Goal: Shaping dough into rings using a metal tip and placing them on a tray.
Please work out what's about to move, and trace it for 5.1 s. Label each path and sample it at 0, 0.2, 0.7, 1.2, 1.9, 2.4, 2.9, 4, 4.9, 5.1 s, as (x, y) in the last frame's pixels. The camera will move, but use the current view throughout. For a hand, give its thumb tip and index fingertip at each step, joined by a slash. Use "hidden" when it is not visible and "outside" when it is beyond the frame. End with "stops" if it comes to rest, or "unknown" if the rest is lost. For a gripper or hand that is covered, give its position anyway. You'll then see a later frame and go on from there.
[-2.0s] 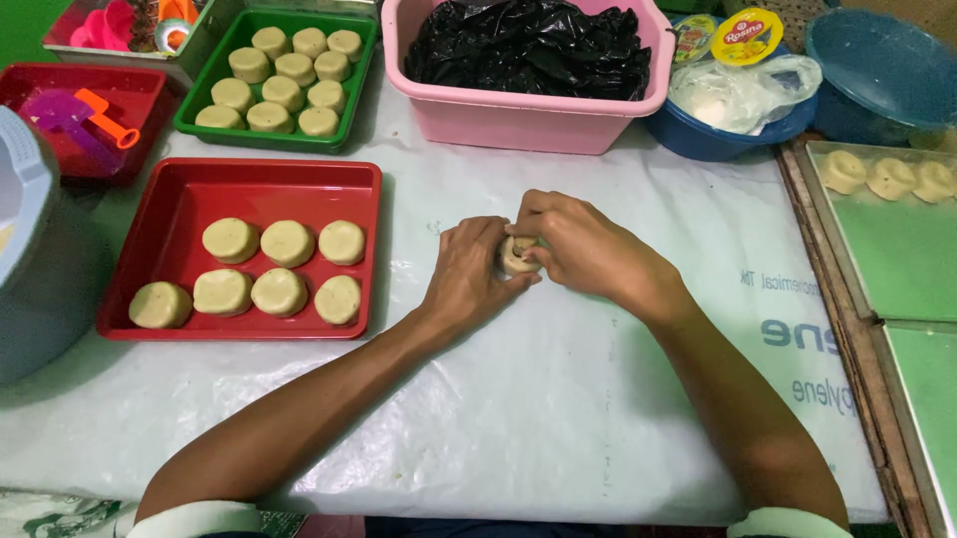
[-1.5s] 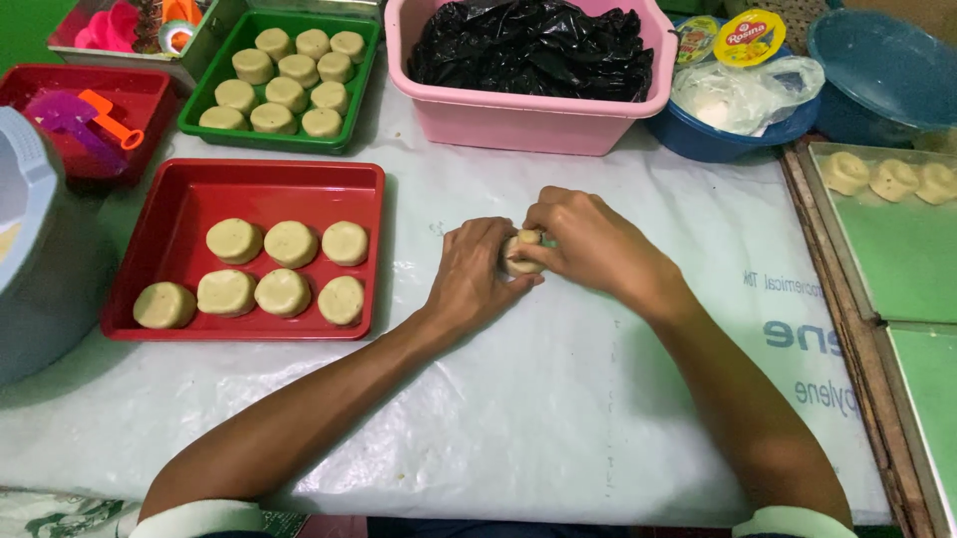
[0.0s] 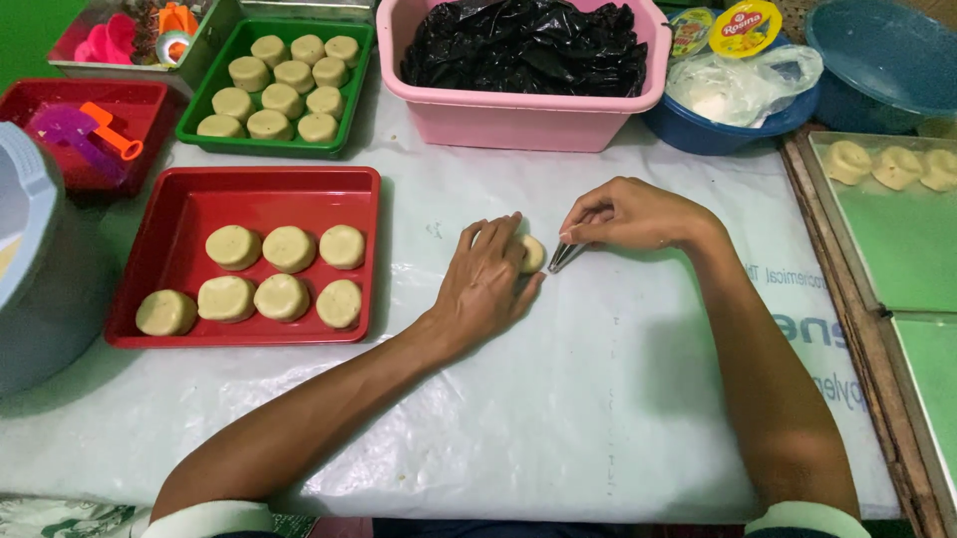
round dough piece: (526, 254) (527, 254) (524, 251) (522, 253) (524, 255) (524, 245) (711, 121) (860, 188) (846, 201) (846, 201)
left hand: (538, 275)/(517, 256) (537, 275)/(519, 254) (536, 273)/(518, 256) (506, 250)/(503, 230) (513, 250)/(505, 248) (510, 242)/(495, 206) (553, 274)/(551, 246) (795, 391)/(792, 351) (757, 387)/(749, 347) (713, 392)/(703, 357)
right hand: (571, 240)/(571, 243) (577, 240)/(570, 243) (576, 245)/(568, 236) (543, 253)/(537, 234) (534, 258)/(530, 240) (528, 250)/(520, 236) (706, 115)/(687, 91) (852, 176)/(853, 186) (879, 174)/(874, 177) (903, 147)/(896, 149)

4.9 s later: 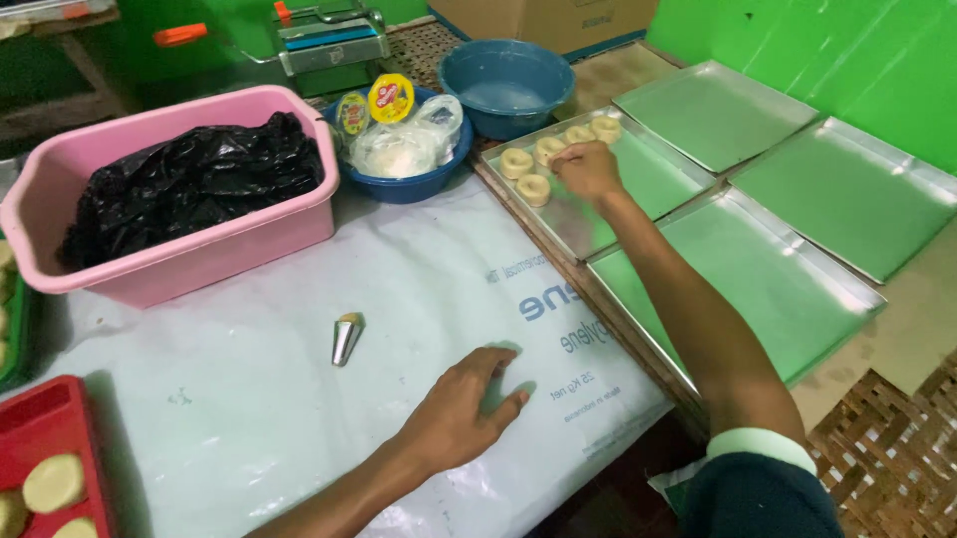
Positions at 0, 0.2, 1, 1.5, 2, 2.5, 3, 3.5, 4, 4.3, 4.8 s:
round dough piece: outside outside outside outside outside outside outside (217, 362) (250, 356) (242, 375) (260, 370)
left hand: (520, 396)/(510, 358) (482, 426)/(474, 391) (235, 462)/(228, 441) (214, 434)/(223, 439) (228, 450)/(213, 439) (243, 445)/(213, 419) (219, 442)/(211, 431) (215, 409)/(228, 381) (223, 353)/(248, 359) (259, 375)/(241, 340) (251, 377)/(236, 339)
right hand: (554, 166)/(554, 169) (548, 146)/(546, 149) (140, 417)/(114, 413) outside outside outside outside (194, 357)/(195, 337) (224, 411)/(189, 341) (236, 404)/(186, 366) (246, 402)/(209, 357)

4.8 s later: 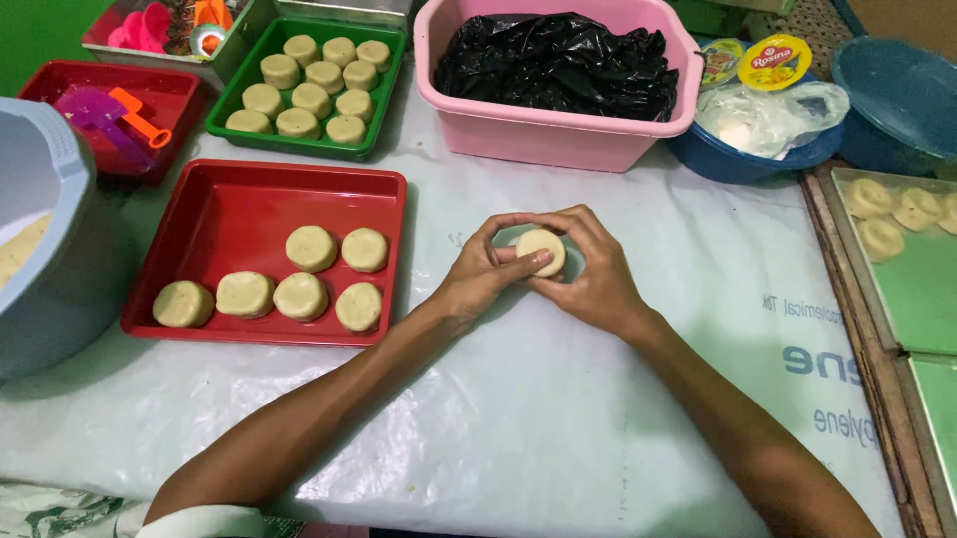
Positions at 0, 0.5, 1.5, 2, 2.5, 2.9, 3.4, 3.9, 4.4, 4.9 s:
metal piping tip: (598, 282) (598, 282) (598, 282) (594, 275) (596, 280) (586, 310) (590, 292) (548, 237) (545, 243) (540, 255)
round dough piece: (540, 253) (550, 269) (529, 251) (541, 261) stops
left hand: (543, 254)/(531, 216) (558, 280)/(541, 221) (546, 286)/(532, 227) (543, 286)/(542, 244) (553, 288)/(545, 241) (552, 275)/(546, 241) (553, 280)/(532, 239) stops
right hand: (527, 272)/(531, 219) (528, 282)/(530, 251) (573, 221)/(580, 184) (593, 254)/(620, 248) (598, 274)/(595, 253) (604, 297)/(597, 288) (593, 291)/(584, 269) (551, 241)/(546, 218) (551, 249)/(541, 231) (563, 259)/(540, 251)

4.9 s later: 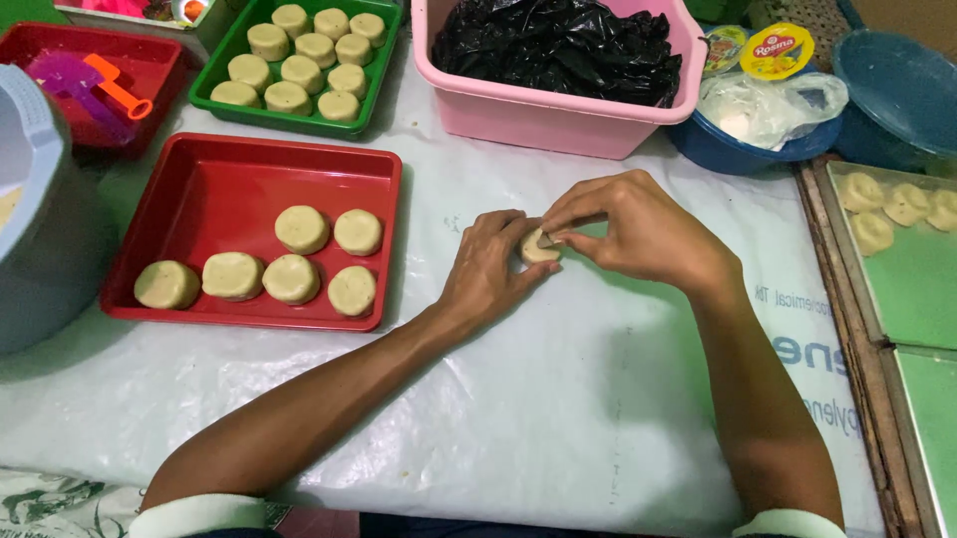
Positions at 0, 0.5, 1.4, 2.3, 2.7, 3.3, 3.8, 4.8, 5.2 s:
right hand: (570, 243)/(547, 235) (569, 238)/(549, 224) (564, 246)/(550, 231) (557, 245)/(543, 226) (569, 247)/(558, 231) (551, 243)/(542, 214) (550, 236)/(558, 235) (552, 250)/(554, 229) (550, 249)/(551, 234)

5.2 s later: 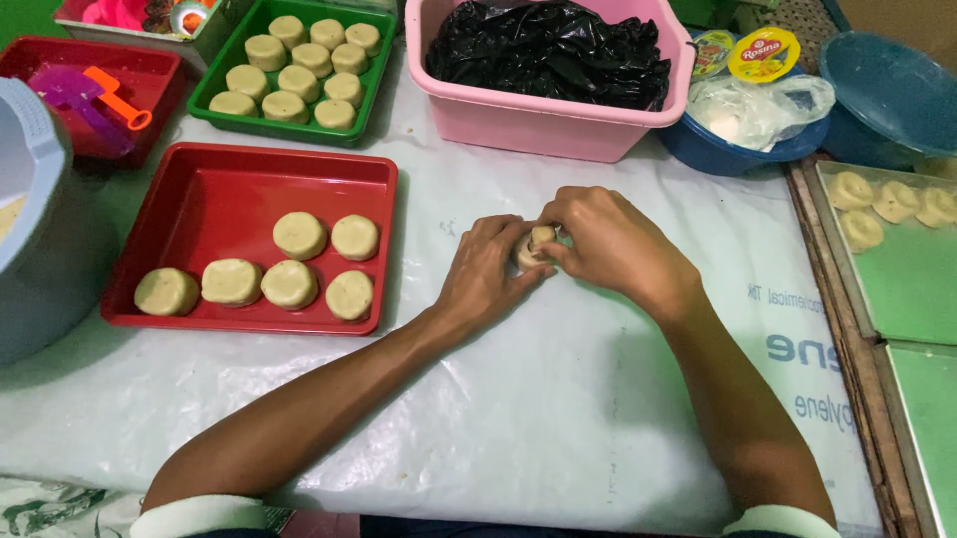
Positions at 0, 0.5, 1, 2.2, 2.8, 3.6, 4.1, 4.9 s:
metal piping tip: (540, 239) (540, 239) (539, 241) (541, 240) (541, 238) (570, 221) (575, 226) (589, 236)
left hand: (547, 274)/(535, 231) (545, 273)/(535, 230) (543, 272)/(529, 226) (547, 273)/(529, 228) (542, 273)/(528, 224) (549, 277)/(533, 252) stops
right hand: (546, 251)/(547, 236) (551, 242)/(545, 226) (555, 261)/(537, 236) (543, 242)/(550, 237) (549, 252)/(552, 236) (569, 232)/(582, 222) (579, 236)/(584, 224) (588, 246)/(598, 234)

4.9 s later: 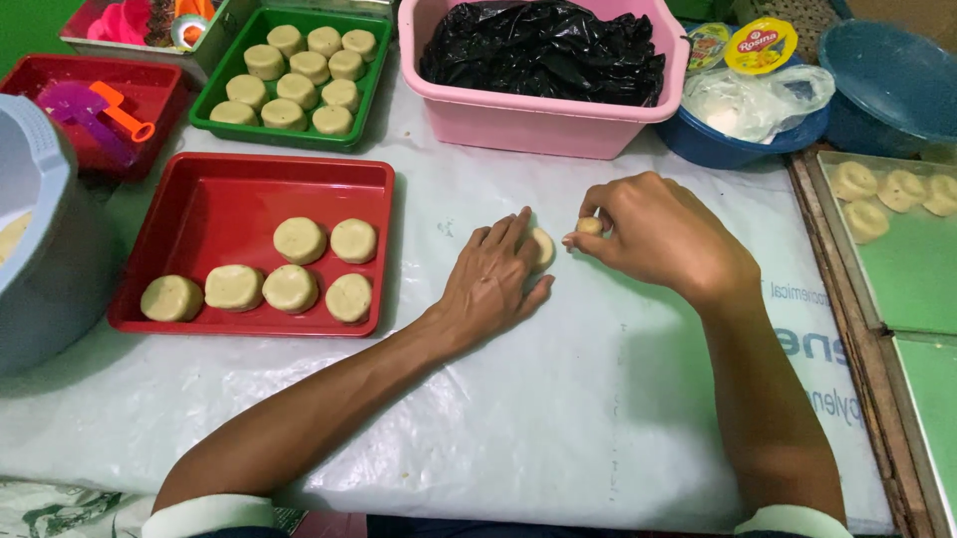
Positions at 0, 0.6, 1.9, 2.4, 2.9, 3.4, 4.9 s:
metal piping tip: (585, 232) (590, 252) (590, 268) stops
round dough piece: (537, 248) (537, 249) (535, 252) (530, 251) (533, 251) (538, 248) (535, 218)
left hand: (547, 277)/(530, 252) (545, 269)/(531, 245) (566, 279)/(545, 220) (562, 278)/(530, 218) (527, 250)/(515, 246) (529, 245)/(517, 210) (516, 228)/(502, 187)
right hand: (584, 241)/(595, 229) (592, 252)/(607, 246) (587, 264)/(596, 259) (587, 262)/(592, 259) (554, 241)/(549, 227) (544, 255)/(540, 231) (553, 204)/(530, 183)

